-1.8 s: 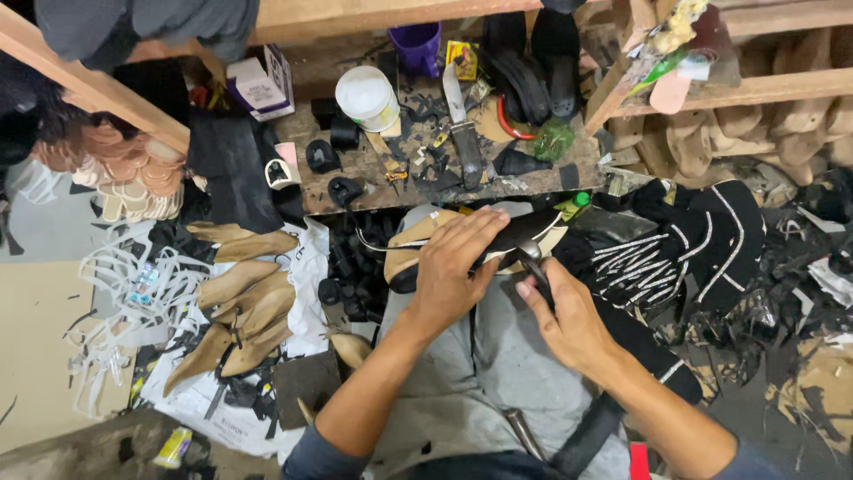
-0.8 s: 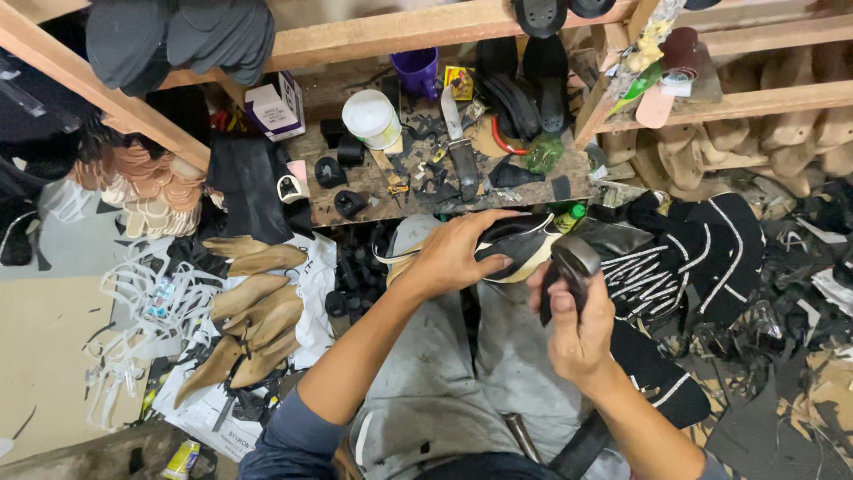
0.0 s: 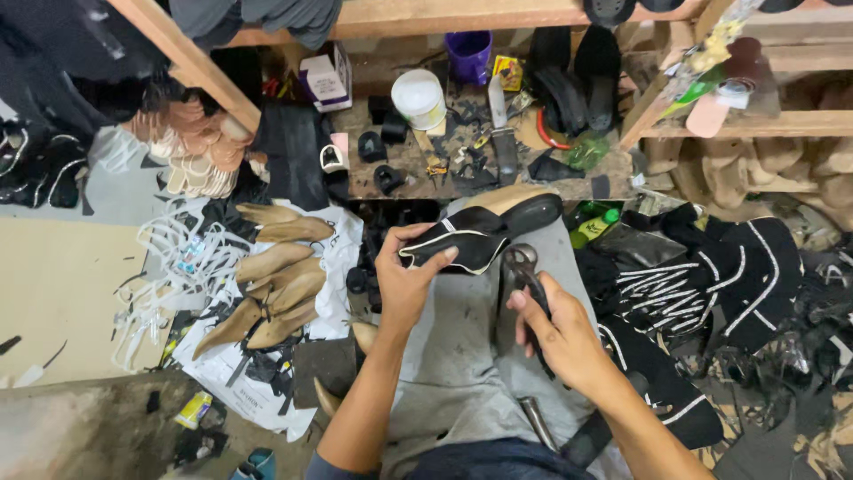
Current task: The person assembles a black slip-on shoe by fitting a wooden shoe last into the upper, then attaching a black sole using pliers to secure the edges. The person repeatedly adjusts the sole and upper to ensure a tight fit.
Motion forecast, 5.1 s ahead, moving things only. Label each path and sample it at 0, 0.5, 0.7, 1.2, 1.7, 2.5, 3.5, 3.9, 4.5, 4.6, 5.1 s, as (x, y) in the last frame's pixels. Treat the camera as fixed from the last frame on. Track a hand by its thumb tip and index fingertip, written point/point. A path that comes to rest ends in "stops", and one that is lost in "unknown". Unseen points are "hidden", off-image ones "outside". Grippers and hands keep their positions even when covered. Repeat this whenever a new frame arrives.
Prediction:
black shoe on wooden last: (480, 229) (477, 244) (476, 237) (486, 235) (488, 235) (489, 246) (444, 199) (492, 186) (513, 234) (517, 236) (506, 224)
metal pincer pliers: (528, 284) (489, 298) (478, 295) (478, 290) (498, 325) (479, 372) (479, 372) (467, 372) (553, 278) (545, 273) (536, 252)
left hand: (454, 248)/(431, 225) (436, 279)/(438, 250) (431, 268)/(434, 241) (445, 256)/(443, 229) (450, 277)/(447, 228) (407, 246)/(401, 218) (413, 197)/(465, 189) (503, 219)/(467, 147) (496, 253)/(507, 214) (496, 259)/(506, 217) (504, 242)/(503, 198)
right hand: (517, 298)/(519, 307) (468, 326)/(478, 316) (459, 312)/(475, 307) (471, 314)/(481, 301) (469, 331)/(481, 310) (565, 256)/(557, 245) (491, 312)/(492, 294) (472, 388)/(479, 354) (566, 323)/(559, 291) (560, 320)/(556, 283) (565, 286)/(562, 264)

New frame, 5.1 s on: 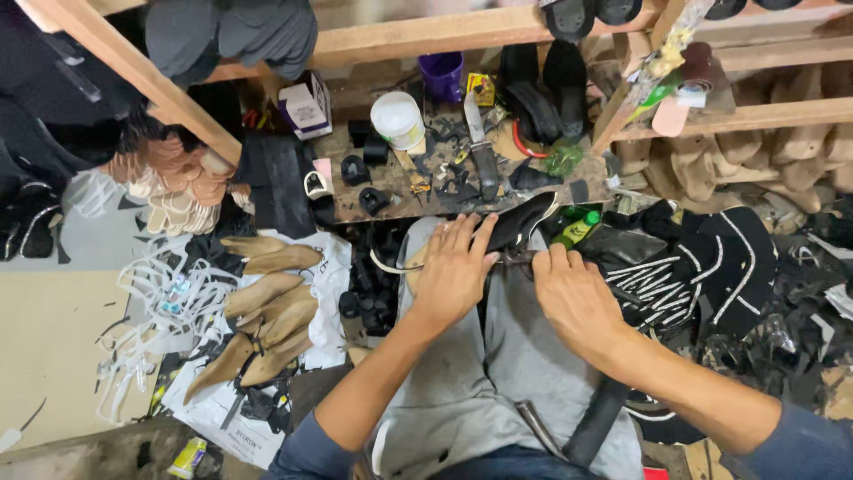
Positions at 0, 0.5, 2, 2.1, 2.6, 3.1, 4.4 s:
metal pincer pliers: (528, 260) (530, 248) (506, 427) stops
black-handled cobbler's hammer: (589, 435) (589, 435) (626, 467) (650, 472) (637, 248) (606, 232) (571, 261)
left hand: (497, 254)/(492, 211) (500, 239)/(494, 201) (505, 291)/(506, 221) (489, 281)/(496, 219) (488, 258)/(500, 211) (480, 256)/(493, 218) (478, 257)/(480, 230)
right hand: (560, 291)/(555, 270) (556, 274)/(548, 254) (660, 479)/(619, 435) outside/(642, 437) (590, 249)/(604, 248) (554, 258)/(561, 252) (530, 273)/(536, 274)

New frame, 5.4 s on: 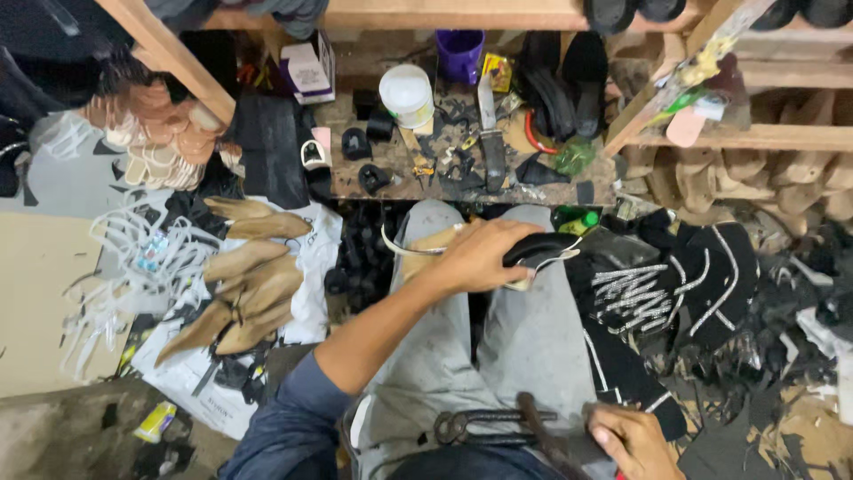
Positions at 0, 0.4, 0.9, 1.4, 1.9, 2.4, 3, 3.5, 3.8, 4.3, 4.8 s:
black shoe on wooden last: (513, 249) (542, 263) (483, 283) (499, 274) (452, 235) (450, 239) (466, 249) (462, 238) (469, 237) (480, 236) (484, 232)
metal pincer pliers: (486, 427) (486, 427) (486, 427) (486, 427) (486, 427) (469, 423) (483, 306) (460, 299) (470, 295) (473, 293) (476, 289)
left hand: (532, 276)/(542, 230) (500, 219)/(514, 178) (396, 211)/(496, 195) (413, 206)/(497, 195) (380, 243)/(365, 230) (408, 277)/(398, 250) (434, 297)/(446, 251) (435, 271)/(438, 237) (439, 275)/(444, 239) (451, 269)/(452, 231) (465, 263)/(461, 222)
right hand: (593, 421)/(590, 407) (574, 347)/(525, 324) (484, 387)/(519, 333) (531, 358)/(550, 298) (496, 343)/(489, 337) (461, 434)/(470, 414) (469, 333)/(468, 324) (476, 319)/(473, 304) (475, 315)/(486, 305) (475, 314)/(485, 304) (485, 308)/(491, 293)

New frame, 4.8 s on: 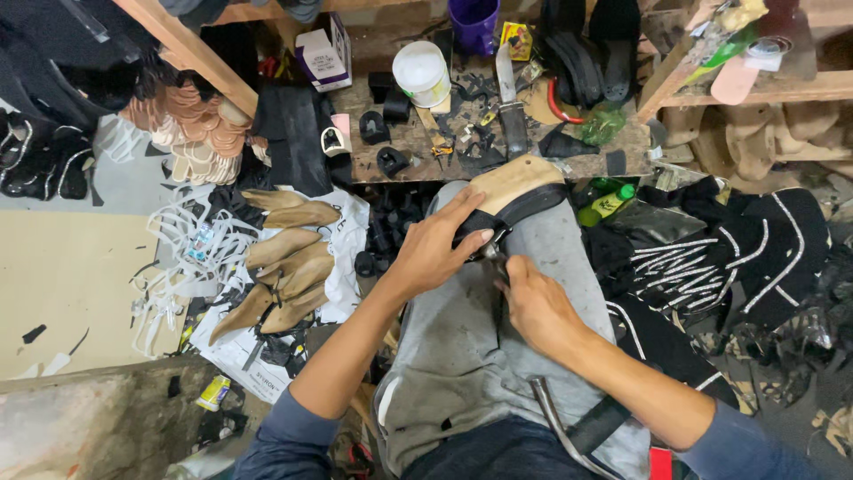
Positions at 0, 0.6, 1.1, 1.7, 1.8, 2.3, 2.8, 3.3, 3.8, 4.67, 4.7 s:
black shoe on wooden last: (501, 205) (503, 208) (533, 232) (530, 223) (528, 229) (527, 221) (510, 230) (514, 230) (505, 228) (492, 231) (495, 233)
metal pincer pliers: (498, 265) (501, 390) stops
black-handled cobbler's hammer: (592, 428) (595, 435) (656, 401) (570, 329) (568, 347) (535, 304) (556, 255) (573, 247) (598, 263) (606, 386) (606, 386)
left hand: (483, 238)/(477, 196) (491, 237)/(476, 193) (497, 272)/(498, 225) (500, 276)/(495, 225) (500, 275)/(499, 229) (501, 275)/(497, 228) (491, 270)/(490, 230) (488, 270)/(485, 227) (480, 269)/(482, 224) (400, 178)/(455, 152) (407, 176)/(460, 154)
right hand: (507, 284)/(513, 269) (600, 407)/(589, 363) (720, 433)/(681, 387) (552, 324)/(559, 310) (543, 324)/(554, 306) (541, 318)/(543, 285) (543, 290)/(553, 286) (566, 263)/(575, 269) (581, 302)/(587, 310) (551, 304)/(503, 308) (554, 307)/(505, 307)

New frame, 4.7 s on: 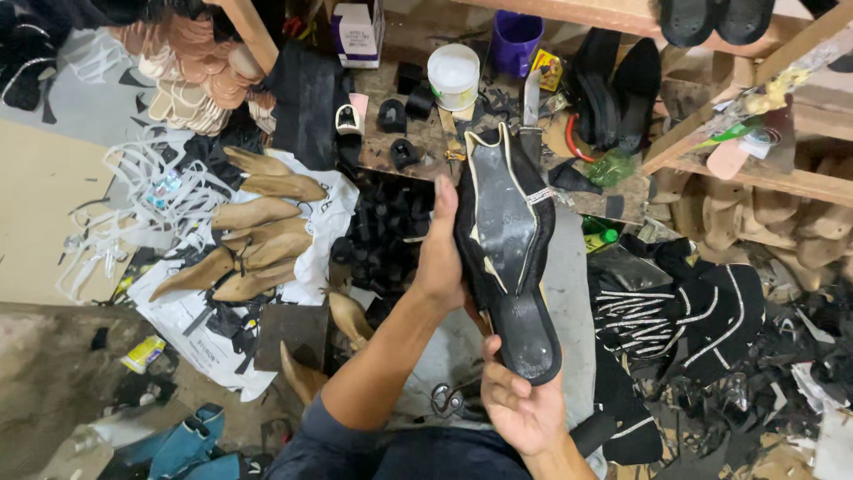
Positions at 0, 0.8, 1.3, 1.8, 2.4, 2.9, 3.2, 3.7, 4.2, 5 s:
black shoe on wooden last: (509, 253) (504, 263) (507, 287) (513, 260) (524, 275) (507, 248) (502, 252) (469, 232) (492, 230) (579, 215)
left hand: (443, 179)/(495, 170) (410, 184)/(505, 167) (438, 204)/(537, 205) (489, 215)/(500, 173) (529, 248)/(525, 210) (435, 209)/(527, 207) (441, 207)/(536, 213) (413, 206)/(499, 214) (424, 220)/(471, 198) (584, 240)/(595, 182)
right hand: (545, 336)/(498, 327) (518, 374)/(568, 333) (512, 406)/(549, 337) (587, 305)/(512, 296) (536, 311)/(499, 327) (497, 357)/(555, 306) (475, 352)/(526, 294) (537, 328)/(580, 273) (531, 315)/(534, 279) (453, 403)/(459, 380)

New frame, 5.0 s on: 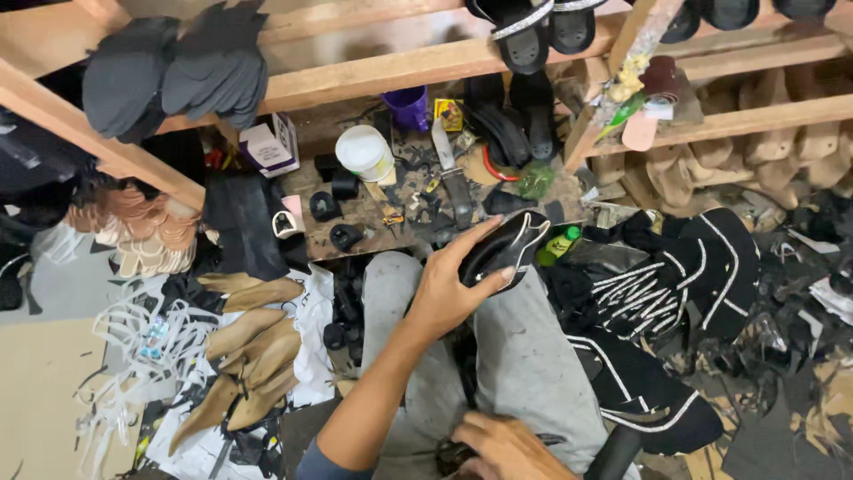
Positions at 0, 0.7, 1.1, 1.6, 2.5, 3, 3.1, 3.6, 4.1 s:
black shoe on wooden last: (496, 253) (521, 265) (516, 270) (491, 270) (498, 276) (487, 265) (490, 264) (495, 260) (495, 268)
metal pincer pliers: (460, 457) (622, 241) (585, 230) (549, 280) (531, 286) (493, 264) (503, 261) stops
left hand: (510, 275)/(498, 219) (534, 265)/(531, 220) (528, 272)/(526, 231) (501, 272)/(505, 231) (499, 278)/(502, 226) (482, 263)/(487, 222) (482, 261)/(484, 221) (488, 255)/(488, 227) (489, 250)/(494, 229)
right hand: (466, 469)/(465, 441) (578, 265)/(581, 250) (548, 258)/(564, 249) (564, 299)/(538, 299) (564, 328)/(547, 297) (548, 288)/(545, 271) (554, 288)/(554, 271) (556, 283)/(552, 261) (540, 286)/(546, 265)

